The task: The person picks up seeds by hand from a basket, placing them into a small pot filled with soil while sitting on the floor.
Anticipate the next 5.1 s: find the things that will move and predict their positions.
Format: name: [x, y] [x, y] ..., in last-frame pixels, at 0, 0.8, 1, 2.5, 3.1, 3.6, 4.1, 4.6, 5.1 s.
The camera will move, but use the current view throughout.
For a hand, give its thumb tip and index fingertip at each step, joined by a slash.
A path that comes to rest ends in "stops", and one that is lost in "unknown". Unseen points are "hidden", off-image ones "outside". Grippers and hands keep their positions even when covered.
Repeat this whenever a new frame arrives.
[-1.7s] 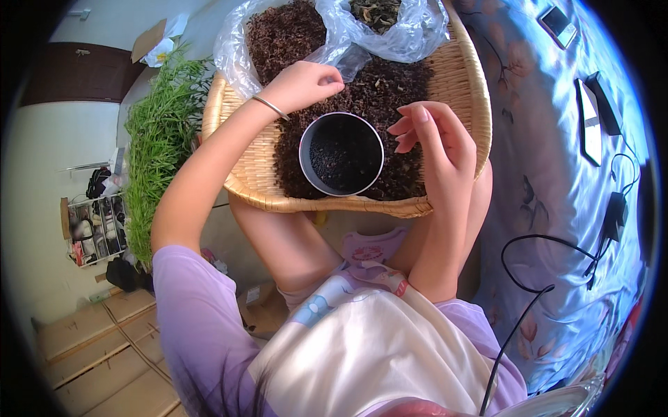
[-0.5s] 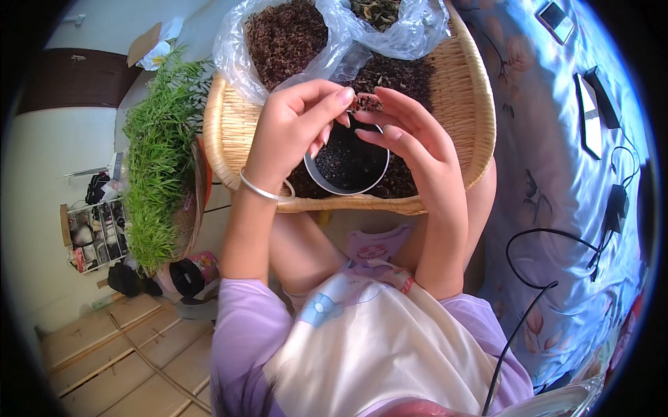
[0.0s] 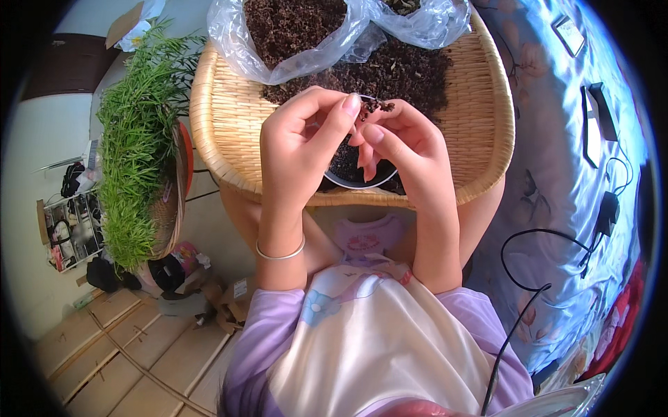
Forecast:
small dark dried seed sprig: [375, 106] [382, 107] [383, 107] [378, 109] [359, 128] [362, 131] [361, 127] stops
left hand: [353, 101]/[356, 111] [359, 102]/[365, 110] [359, 103]/[365, 111] [355, 107]/[355, 106] [344, 120]/[342, 123] stops
right hand: [370, 126]/[365, 124] [372, 123]/[369, 125] [371, 125]/[372, 121] [389, 112]/[381, 104] [369, 129]/[367, 130] [376, 126]/[367, 128] [371, 129]/[367, 127] [374, 124]/[363, 122] [364, 136]/[366, 125]

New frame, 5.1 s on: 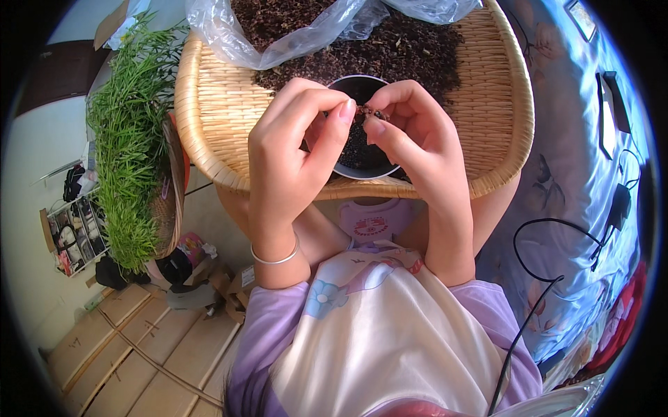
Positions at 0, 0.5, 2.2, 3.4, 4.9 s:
small dark dried seed sprig: [369, 113] [371, 117] [344, 95] [350, 91] hidden
left hand: [347, 106]/[344, 106] [350, 112]/[345, 110] [316, 96]/[322, 89] [326, 98]/[326, 84] [209, 107]/[221, 74]
right hand: [370, 126]/[372, 112] [378, 122]/[375, 122] [437, 84]/[368, 70] [402, 95]/[364, 73] outside

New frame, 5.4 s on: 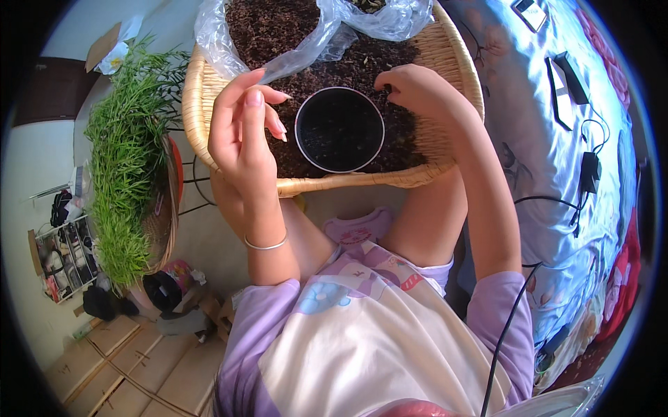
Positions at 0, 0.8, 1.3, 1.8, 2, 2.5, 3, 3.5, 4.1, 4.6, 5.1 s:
left hand: [250, 93]/[258, 73] [276, 93]/[286, 73] [323, 95]/[334, 84] [340, 110]/[337, 94] [344, 115]/[339, 93] [340, 115]/[331, 91] [339, 116]/[333, 94] [340, 114]/[338, 99] [339, 112]/[342, 100] [333, 103]/[325, 93] [333, 99]/[329, 85]
right hand: [392, 95]/[382, 86] [395, 79]/[398, 77] [361, 83]/[351, 87] [358, 93]/[351, 96] [360, 94]/[353, 96] [354, 97]/[350, 91] [356, 94]/[349, 90] [355, 94]/[348, 90] [355, 93]/[350, 90] [356, 93]/[354, 89] [355, 108]/[354, 98]

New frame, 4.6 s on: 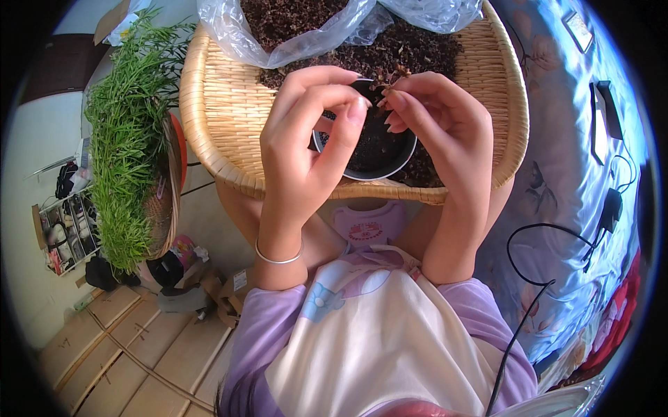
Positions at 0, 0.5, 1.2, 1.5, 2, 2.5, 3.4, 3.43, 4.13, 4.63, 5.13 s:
branched reddish-brown dried seed cluster: [387, 89] [381, 94] [379, 92] [375, 92] [375, 89] [373, 91] [377, 98] [377, 98] [410, 92] [408, 93] [403, 92]
left hand: [365, 108]/[357, 94] [365, 102]/[363, 84] [355, 98]/[361, 84] [349, 99]/[355, 81] [361, 102]/[360, 81] [351, 101]/[355, 82] [346, 101]/[351, 77] [347, 101]/[352, 77] [347, 97]/[346, 69] stops
right hand: [395, 99]/[392, 92] [390, 115]/[390, 102] [387, 114]/[389, 101] [387, 111]/[389, 98] [387, 112]/[389, 98] [384, 113]/[390, 101] [387, 116]/[387, 101] [388, 115]/[387, 101] [411, 104]/[406, 96] [407, 109]/[405, 99] [404, 106]/[402, 100]

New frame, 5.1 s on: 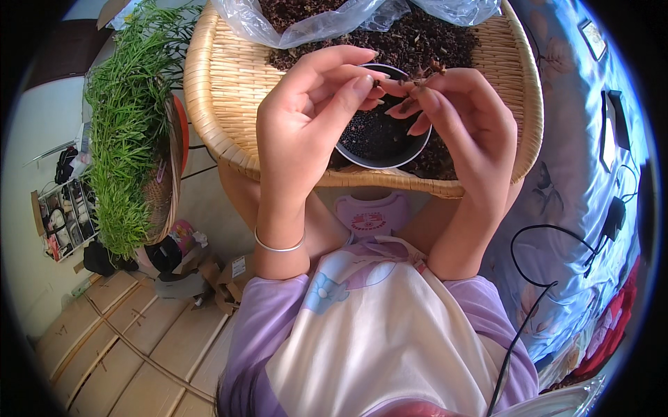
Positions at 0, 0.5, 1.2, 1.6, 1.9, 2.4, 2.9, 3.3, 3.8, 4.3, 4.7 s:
branched reddish-brown dried seed cluster: [425, 79] [425, 82] [428, 80] [427, 80] [431, 80] [443, 82] [446, 80] [440, 78] [446, 79] stops
left hand: [370, 83]/[364, 53] [365, 79]/[365, 53] [366, 80]/[368, 54] [368, 81]/[371, 54] [369, 87]/[369, 51] [375, 98]/[369, 51] [376, 94]/[365, 47] [373, 90]/[361, 43] [379, 91]/[371, 37] [376, 96]/[373, 46] [376, 95]/[376, 47]
right hand: [425, 94]/[423, 87] [426, 94]/[424, 87] [427, 95]/[425, 88] [428, 95]/[423, 85] [431, 94]/[426, 82] [441, 96]/[439, 86] [449, 92]/[441, 83] stops

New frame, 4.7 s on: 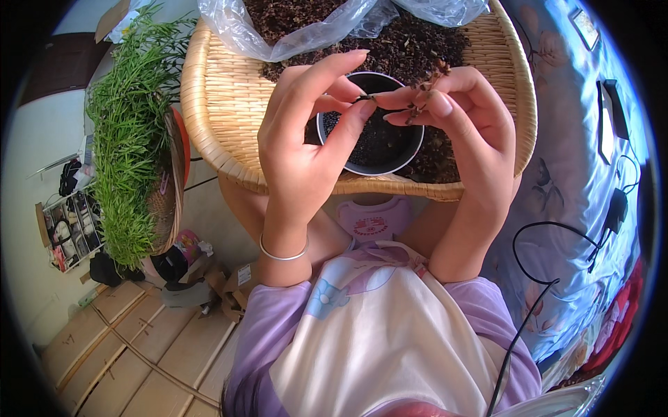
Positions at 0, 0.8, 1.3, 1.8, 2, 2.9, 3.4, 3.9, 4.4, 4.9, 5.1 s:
branched reddish-brown dried seed cluster: [429, 84] [434, 83] [417, 91] [407, 88] [425, 92] [407, 91] [403, 98] [402, 99] [396, 102] stops
tiny dark seed husk: [368, 97] [377, 95] [338, 73] hidden hidden hidden hidden hidden hidden hidden hidden
left hand: [363, 104]/[358, 58] [367, 103]/[367, 84] [330, 76]/[321, 64] [306, 6]/outside [380, 102]/[389, 69] [367, 94]/[375, 79] [371, 102]/[383, 83] [369, 105]/[376, 92] [364, 104]/[369, 92] [364, 102]/[367, 90] [363, 104]/[372, 90]
right hand: [435, 97]/[423, 92] [440, 93]/[427, 90] [430, 87]/[414, 86] [422, 95]/[407, 93] [435, 102]/[419, 100] [419, 100]/[405, 100] [421, 109]/[404, 115] [416, 115]/[405, 117] unknown

